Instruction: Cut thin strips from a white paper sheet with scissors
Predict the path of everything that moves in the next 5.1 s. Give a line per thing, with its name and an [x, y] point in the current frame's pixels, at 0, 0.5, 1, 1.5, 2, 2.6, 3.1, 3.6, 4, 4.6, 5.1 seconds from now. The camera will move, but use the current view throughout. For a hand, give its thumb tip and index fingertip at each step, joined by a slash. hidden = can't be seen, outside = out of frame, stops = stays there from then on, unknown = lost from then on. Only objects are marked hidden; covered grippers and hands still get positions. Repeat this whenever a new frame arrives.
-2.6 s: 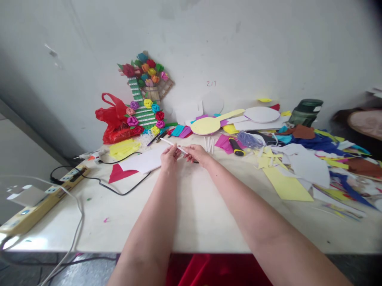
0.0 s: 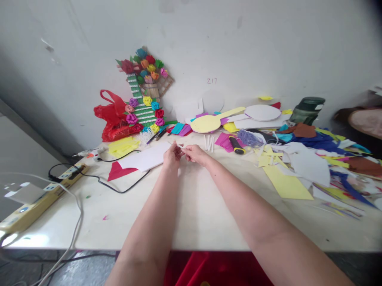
thin white paper strip: [180, 149] [182, 146] [182, 151] [182, 150] [183, 148] [183, 148] [180, 146] [177, 144] stops

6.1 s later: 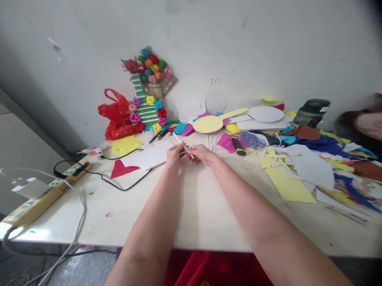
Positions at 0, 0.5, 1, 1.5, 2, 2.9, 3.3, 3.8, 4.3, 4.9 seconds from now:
thin white paper strip: [182, 145] [181, 147] [180, 148] [181, 149] [179, 151] [186, 141] [198, 140] [189, 147] [189, 150] [196, 142]
left hand: [184, 142]/[184, 144] [179, 140]/[179, 142] [177, 140]/[178, 142] [172, 141]/[174, 142] [168, 143]/[170, 143] [166, 139]/[173, 139] [173, 140]/[179, 140] [178, 139]/[181, 143] [181, 141]/[181, 145] [176, 139]/[179, 143]
right hand: [184, 151]/[186, 155] [184, 152]/[186, 155] [185, 153]/[186, 157] [185, 155]/[187, 158] [184, 157]/[186, 159] [192, 149]/[191, 151] [200, 147]/[201, 148] [196, 155]/[196, 155] [196, 157]/[196, 157] [201, 149]/[203, 149]

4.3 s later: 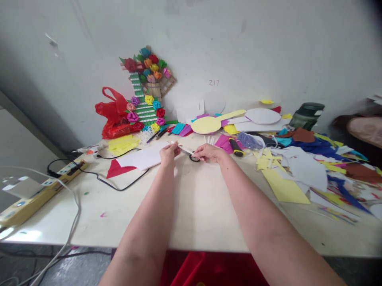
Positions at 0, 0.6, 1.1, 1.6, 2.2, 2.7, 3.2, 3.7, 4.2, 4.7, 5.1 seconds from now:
thin white paper strip: [187, 150] [194, 142] [213, 142] [213, 144] hidden hidden hidden hidden hidden hidden hidden
white paper sheet: [144, 156] [144, 156] [144, 156] [144, 156] [144, 156] [144, 157] [144, 157] [145, 154] [147, 140] [153, 136] [162, 132]
left hand: [179, 141]/[178, 145] [174, 139]/[177, 143] [176, 140]/[178, 144] [176, 141]/[178, 145] [169, 140]/[172, 143] [157, 144]/[164, 146] [156, 147]/[162, 148] [143, 150]/[146, 151] [145, 149]/[133, 146] [159, 146]/[157, 146] [173, 145]/[173, 146]
right hand: [193, 157]/[194, 157] [198, 149]/[201, 149] [214, 147]/[215, 147] [212, 148]/[213, 149] [211, 143]/[210, 144] [175, 158]/[174, 150] [173, 154]/[174, 147] [167, 164]/[169, 157] [171, 163]/[170, 155] [180, 147]/[179, 146] [184, 144]/[183, 146]

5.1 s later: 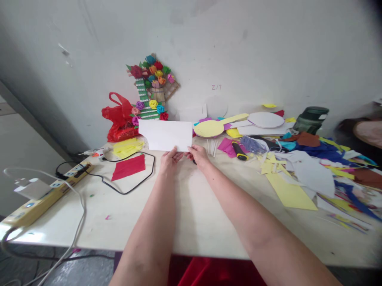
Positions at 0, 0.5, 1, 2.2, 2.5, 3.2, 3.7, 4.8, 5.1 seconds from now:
white paper sheet: [166, 136] [158, 137] [155, 139] [152, 140] stops
black-handled scissors: [197, 158] [195, 158] [192, 156] [188, 153] [187, 153] stops
left hand: [177, 148]/[176, 149] [175, 147]/[174, 146] [171, 147]/[169, 145] [170, 147]/[168, 145] [170, 146]/[168, 144] [170, 146]/[169, 144] [172, 146]/[170, 144] stops
right hand: [188, 148]/[187, 149] [200, 160]/[198, 156] [198, 159]/[196, 156] [183, 151]/[186, 155] [181, 153]/[184, 156] stops

